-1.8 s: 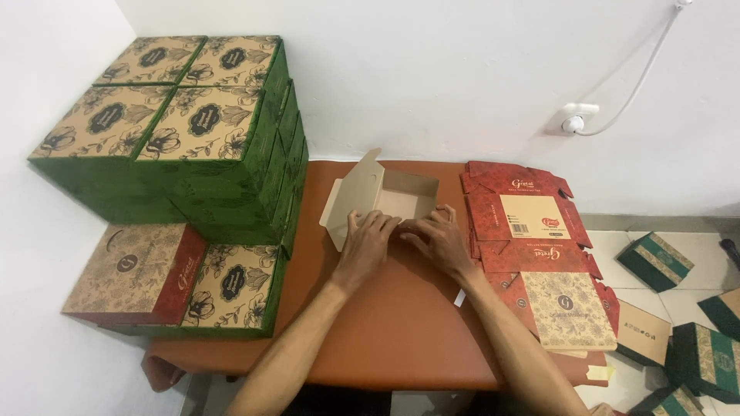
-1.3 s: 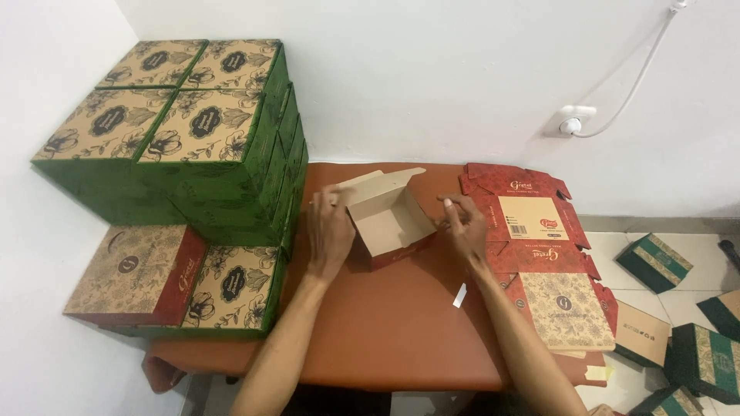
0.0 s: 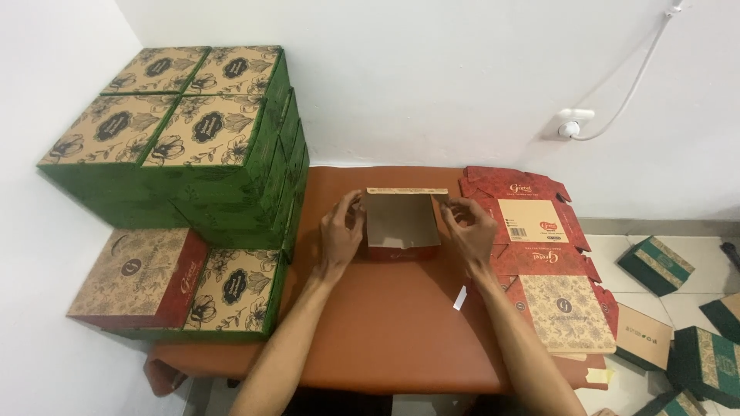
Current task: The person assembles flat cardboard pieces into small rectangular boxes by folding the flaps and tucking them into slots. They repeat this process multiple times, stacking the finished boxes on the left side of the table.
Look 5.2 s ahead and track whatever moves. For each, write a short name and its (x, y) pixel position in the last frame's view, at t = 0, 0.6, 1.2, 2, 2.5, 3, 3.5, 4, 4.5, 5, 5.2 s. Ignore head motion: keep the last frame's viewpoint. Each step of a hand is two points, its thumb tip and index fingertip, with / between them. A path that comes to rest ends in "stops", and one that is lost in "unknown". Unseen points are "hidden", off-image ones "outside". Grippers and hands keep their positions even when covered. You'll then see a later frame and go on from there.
red and tan floral box: (404, 223) (403, 225) (402, 222) (399, 219) (399, 218) (398, 218) (398, 218) (393, 209) (283, 277) (109, 274) (120, 257)
left hand: (360, 208)/(361, 194) (367, 225)/(372, 196) (375, 240)/(374, 202) (386, 245)/(402, 228) (383, 242)/(401, 227) (380, 252)/(400, 230) (395, 254)/(381, 199) (395, 250)/(369, 203) (304, 342)/(226, 309) (185, 305)/(96, 328) (169, 305)/(104, 303)
right hand: (443, 209)/(448, 204) (436, 219)/(435, 198) (430, 242)/(423, 206) (409, 242)/(406, 224) (407, 241)/(405, 225) (405, 246)/(407, 228) (406, 244)/(404, 226) (423, 223)/(423, 200) (428, 219)/(433, 196) (423, 224)/(430, 204) (423, 226)/(430, 205)

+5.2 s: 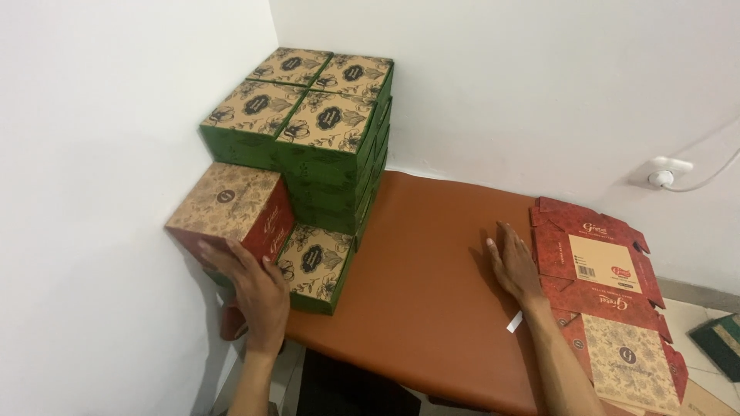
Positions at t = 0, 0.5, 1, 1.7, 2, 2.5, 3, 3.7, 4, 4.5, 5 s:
red and tan cardboard box blank: (609, 300) (609, 300) (607, 299) (625, 284) (537, 230) (515, 201) (476, 213) (478, 245) (482, 234) (465, 223) (468, 223)
left hand: (263, 258)/(229, 240) (379, 294)/(342, 251) (467, 258)/(481, 230) (466, 262)/(474, 238) (481, 244)/(467, 218) (452, 239)/(437, 215) (439, 211)/(409, 193) (440, 236)/(416, 211) (438, 230)/(409, 202) (423, 215)/(405, 189) (431, 238)/(417, 186)
right hand: (490, 241)/(498, 223) (530, 250)/(566, 251) (558, 249)/(556, 254) (605, 226)/(606, 218) (527, 242)/(526, 232) (585, 228)/(575, 218) (544, 220)/(544, 220) (510, 248)/(509, 241) (516, 247)/(515, 237) (504, 239)/(521, 214) (480, 242)/(493, 218)

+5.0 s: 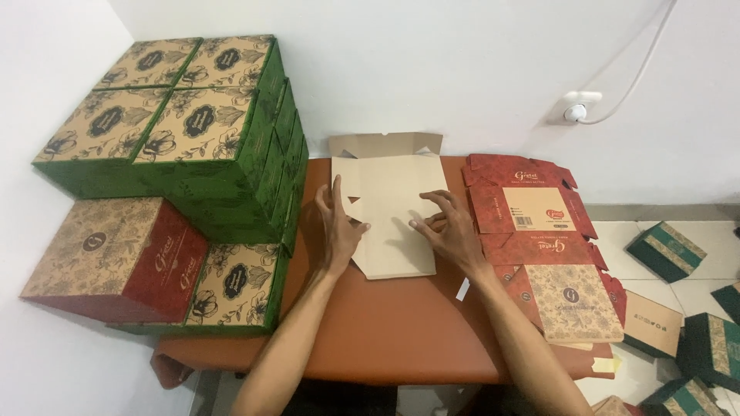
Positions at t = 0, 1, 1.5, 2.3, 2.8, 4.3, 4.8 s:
left hand: (365, 227)/(337, 176) (386, 258)/(398, 238) (385, 251)/(402, 227) (360, 236)/(376, 226) (393, 267)/(389, 246) (376, 234)/(387, 212) (375, 233)/(391, 208)
right hand: (412, 222)/(420, 194) (427, 261)/(416, 239) (421, 261)/(413, 240) (440, 248)/(420, 213) (410, 271)/(412, 240) (415, 227)/(406, 207) (413, 228)/(397, 215)

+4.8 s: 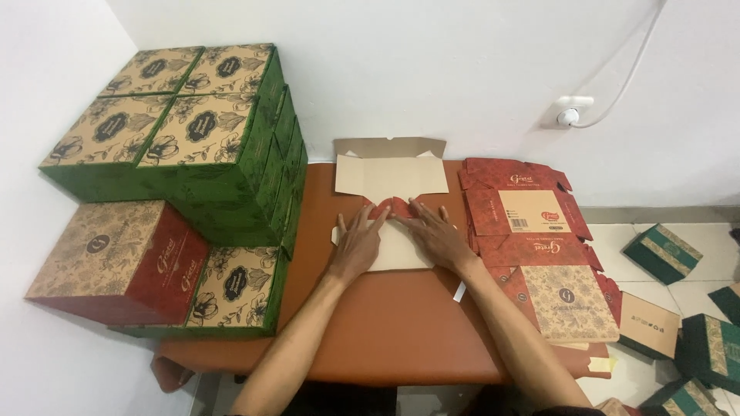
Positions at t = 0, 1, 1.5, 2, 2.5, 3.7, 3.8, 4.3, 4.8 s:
red and tan cardboard box blank: (392, 207) (393, 207) (390, 199) (400, 210) (390, 230) (395, 218) (395, 212) (390, 219) (391, 221)
left hand: (373, 235)/(389, 210) (398, 258)/(390, 252) (372, 211)/(346, 189) (372, 210)/(345, 194) (364, 225)/(343, 207) (357, 217)/(355, 209) (358, 221)/(357, 216) (346, 239)/(364, 228) (390, 231)/(379, 227)
right hand: (411, 230)/(395, 217) (426, 208)/(426, 201) (439, 205)/(446, 200) (454, 190)/(472, 173) (407, 228)/(421, 209) (426, 217)/(440, 199) (428, 216)/(435, 205) (442, 230)/(423, 229) (419, 230)/(413, 225)

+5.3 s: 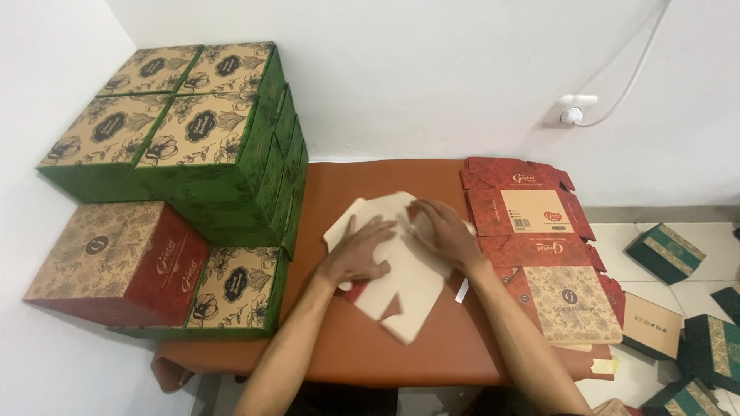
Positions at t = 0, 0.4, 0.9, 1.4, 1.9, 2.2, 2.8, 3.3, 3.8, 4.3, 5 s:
red and tan cardboard box blank: (393, 263) (389, 249) (387, 242) (389, 237) (391, 234) stops
left hand: (391, 266)/(394, 234) (365, 236)/(388, 221) (408, 277)/(411, 248) (415, 274)/(417, 245) (381, 241)/(387, 229) (352, 223)/(346, 220) (375, 232)/(379, 219) (386, 238)/(386, 224) (393, 243)/(385, 221) (374, 246)/(371, 205) (346, 246)/(354, 221)
right hand: (413, 232)/(411, 203) (415, 233)/(419, 192) (434, 211)/(444, 214) (445, 199)/(430, 197) (401, 235)/(403, 223) (399, 240)/(400, 223) (403, 233)/(401, 228) (400, 248)/(400, 229) (394, 259)/(393, 230) (396, 259)/(391, 214) (435, 237)/(433, 231)

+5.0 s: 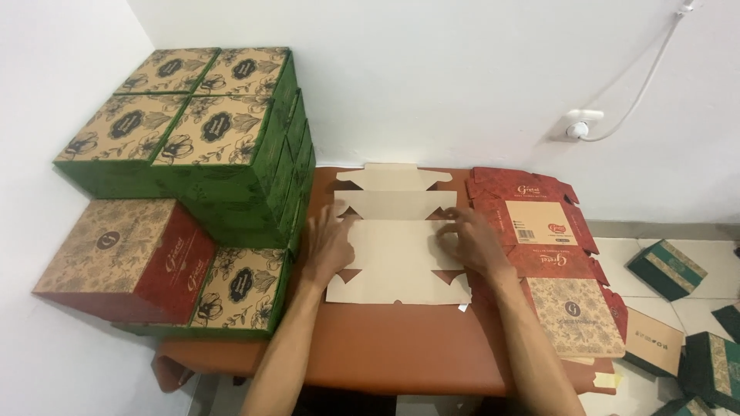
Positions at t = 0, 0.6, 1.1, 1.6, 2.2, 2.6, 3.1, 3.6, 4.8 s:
red and tan cardboard box blank: (395, 233) (392, 223) (392, 221) (389, 223) (389, 217) (408, 218) (411, 212) (409, 213) (409, 221)
left hand: (352, 250)/(361, 225) (394, 274)/(394, 260) (399, 244)/(405, 234) (405, 261)/(399, 234) (406, 255)/(405, 238) (414, 262)/(413, 244) (400, 234)/(370, 204) (392, 246)/(398, 233) (416, 286)/(422, 270)
right hand: (440, 244)/(438, 238) (425, 243)/(425, 240) (434, 237)/(436, 233) (412, 250)/(416, 234) (440, 240)/(436, 216) (429, 244)/(427, 235) (424, 238)/(423, 234) (424, 246)/(422, 240) (446, 214)/(454, 201)

